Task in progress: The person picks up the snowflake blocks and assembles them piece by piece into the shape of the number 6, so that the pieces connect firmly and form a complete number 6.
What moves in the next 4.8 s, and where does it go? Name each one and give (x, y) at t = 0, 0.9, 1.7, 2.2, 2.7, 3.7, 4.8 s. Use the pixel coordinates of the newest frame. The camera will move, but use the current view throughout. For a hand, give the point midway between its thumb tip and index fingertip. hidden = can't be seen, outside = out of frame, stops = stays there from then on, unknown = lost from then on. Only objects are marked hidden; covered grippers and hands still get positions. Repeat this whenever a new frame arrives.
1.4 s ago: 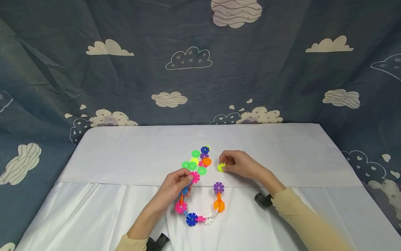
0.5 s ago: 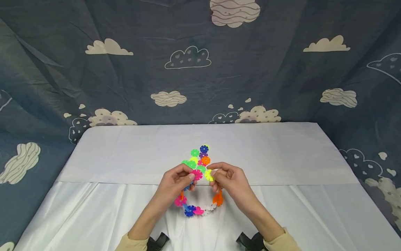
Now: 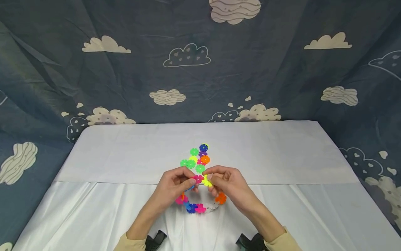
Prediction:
yellow snowflake block: (207, 181) (201, 175) (198, 174) (197, 174) (201, 177) (198, 178) hidden
orange snowflake block: (205, 160) (205, 160) (205, 159) (210, 160) (215, 170) (207, 175) (198, 177)
right hand: (212, 176) (219, 166) (210, 158) (215, 159) (221, 170) (210, 177) (207, 174)

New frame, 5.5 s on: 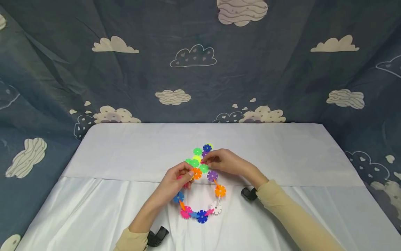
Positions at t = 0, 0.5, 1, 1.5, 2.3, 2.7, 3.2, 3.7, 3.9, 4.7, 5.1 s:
multicolored snowflake block chain: (199, 195) (199, 195) (200, 195) (203, 193) (203, 192) (202, 192) (201, 194) (203, 189) (203, 188) (202, 188) (197, 184)
orange snowflake block: (196, 174) (195, 172) (196, 173) (199, 174) (196, 172) (193, 172) (192, 171) (191, 168) (192, 169) (193, 172) (188, 168)
green snowflake block: (204, 168) (207, 167) (215, 162) (210, 174) (204, 171) (202, 171) (201, 173) (201, 168) (202, 170) (202, 172) (197, 170)
right hand: (211, 164) (213, 165) (220, 161) (216, 171) (219, 165) (218, 168) (216, 171) (215, 167) (216, 165) (213, 168) (218, 163)

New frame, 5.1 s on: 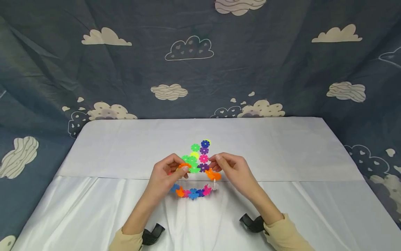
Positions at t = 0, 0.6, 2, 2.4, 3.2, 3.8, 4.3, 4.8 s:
multicolored snowflake block chain: (195, 182) (190, 182) (197, 182) (195, 181) (191, 180) (185, 185) (187, 185) (189, 185)
yellow snowflake block: hidden hidden (185, 172) (187, 176) (175, 169) hidden hidden hidden
orange snowflake block: (185, 166) (182, 166) (194, 169) (196, 174) (183, 165) (178, 166) (180, 167) (182, 169)
green snowflake block: (194, 169) (191, 170) (203, 171) (200, 171) (195, 170) (187, 169) (189, 170) (191, 170)
dark blue snowflake block: (205, 144) (205, 144) (215, 166) (206, 174) (193, 164) (188, 164) (189, 165) (191, 165)
left hand: (194, 167) (190, 168) (203, 171) (207, 177) (194, 168) (187, 166) stops
right hand: (217, 160) (212, 141) (220, 162) (211, 170) (220, 162) (212, 157) stops

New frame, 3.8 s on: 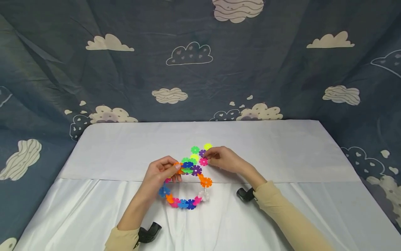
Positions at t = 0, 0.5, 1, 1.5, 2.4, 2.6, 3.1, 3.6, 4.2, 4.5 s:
multicolored snowflake block chain: (185, 186) (187, 186) (189, 186) (191, 188) (196, 188) (196, 188) (198, 187) (199, 189) (200, 194) (200, 195)
orange snowflake block: (179, 167) (180, 169) (182, 170) (185, 171) (191, 172) (191, 172) (192, 172) (193, 174) (194, 178) (194, 179)
green snowflake block: (187, 170) (189, 171) (191, 171) (194, 173) (200, 176) (199, 176) (201, 176) (202, 178) (204, 182) (203, 183)
dark blue snowflake block: (188, 165) (190, 166) (192, 166) (195, 168) (200, 169) (200, 169) (200, 168) (200, 170) (202, 173) (202, 175)
pink snowflake block: (204, 161) (204, 163) (206, 162) (215, 152) (211, 163) (210, 162) (209, 160) (207, 162) stops
left hand: (187, 167) (189, 167) (189, 167) (192, 169) (198, 170) (198, 171) (199, 172) (200, 174) (201, 177) (202, 178)
right hand: (212, 159) (211, 163) (211, 161) (221, 151) (214, 165) (214, 164) (213, 162) (212, 164) (212, 167) (212, 169)

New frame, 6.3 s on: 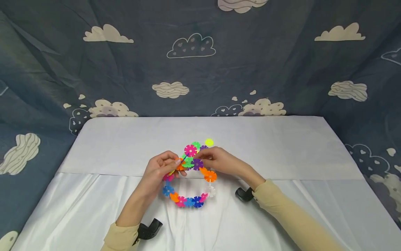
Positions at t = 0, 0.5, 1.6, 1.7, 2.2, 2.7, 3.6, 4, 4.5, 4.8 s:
multicolored snowflake block chain: (189, 181) (188, 181) (191, 185) (192, 185) (195, 187) (199, 191) (202, 195) stops
orange snowflake block: (180, 166) (178, 165) (183, 168) (183, 168) (187, 170) (191, 173) (196, 176) stops
green snowflake block: (188, 164) (186, 164) (191, 167) (191, 167) (195, 170) (201, 175) (203, 178) stops
dark blue snowflake block: (184, 158) (183, 158) (188, 160) (189, 160) (192, 163) (197, 167) (200, 170) stops
pink snowflake block: (190, 151) (189, 150) (194, 153) (194, 154) (199, 156) (205, 160) (208, 163) stops
purple snowflake block: hidden (197, 161) (202, 163) (204, 162) (218, 153) (217, 154) (216, 155) (216, 157) (215, 160) (215, 161)
left hand: (186, 161) (185, 160) (190, 162) (190, 163) (194, 166) (198, 169) stops
right hand: (204, 161) (196, 164) (210, 164) (212, 162) (225, 152) (224, 151) (220, 156) (220, 159) stops

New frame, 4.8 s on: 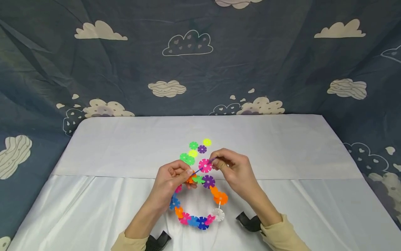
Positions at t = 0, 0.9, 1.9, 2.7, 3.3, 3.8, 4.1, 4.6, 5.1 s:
multicolored snowflake block chain: (199, 197) (197, 192) (188, 192) (187, 191) (189, 191) (189, 191) (190, 192) (191, 192) (195, 181)
yellow snowflake block: hidden (183, 188) (169, 189) (169, 188) (171, 188) (171, 188) (172, 188) (173, 188) hidden
orange snowflake block: (191, 178) (189, 184) (174, 180) (172, 178) (174, 180) (174, 179) (175, 180) (177, 180) hidden
green snowflake block: (199, 180) (196, 179) (181, 176) (180, 175) (182, 176) (183, 175) (184, 176) (186, 177) (191, 178)
dark blue snowflake block: (197, 172) hidden (178, 171) (176, 169) (178, 170) (179, 171) (179, 171) (182, 172) hidden
pink snowflake block: (206, 165) (199, 166) (182, 164) (180, 163) (183, 163) (183, 163) (184, 163) (187, 165) (191, 167)
purple snowflake block: (212, 162) (204, 160) (185, 154) (183, 153) (186, 154) (187, 154) (187, 154) (191, 155) (200, 162)
green snowflake block: (190, 160) (190, 160) (190, 160) (194, 159) (198, 163) (203, 162) (204, 162) (209, 153) (219, 160)
left hand: (198, 171) (202, 168) (188, 162) (186, 161) (189, 162) (190, 162) (190, 162) (193, 163) (201, 169)
right hand: (216, 160) (208, 157) (203, 159) (199, 160) (203, 164) (207, 164) (209, 163) (215, 151) (225, 155)

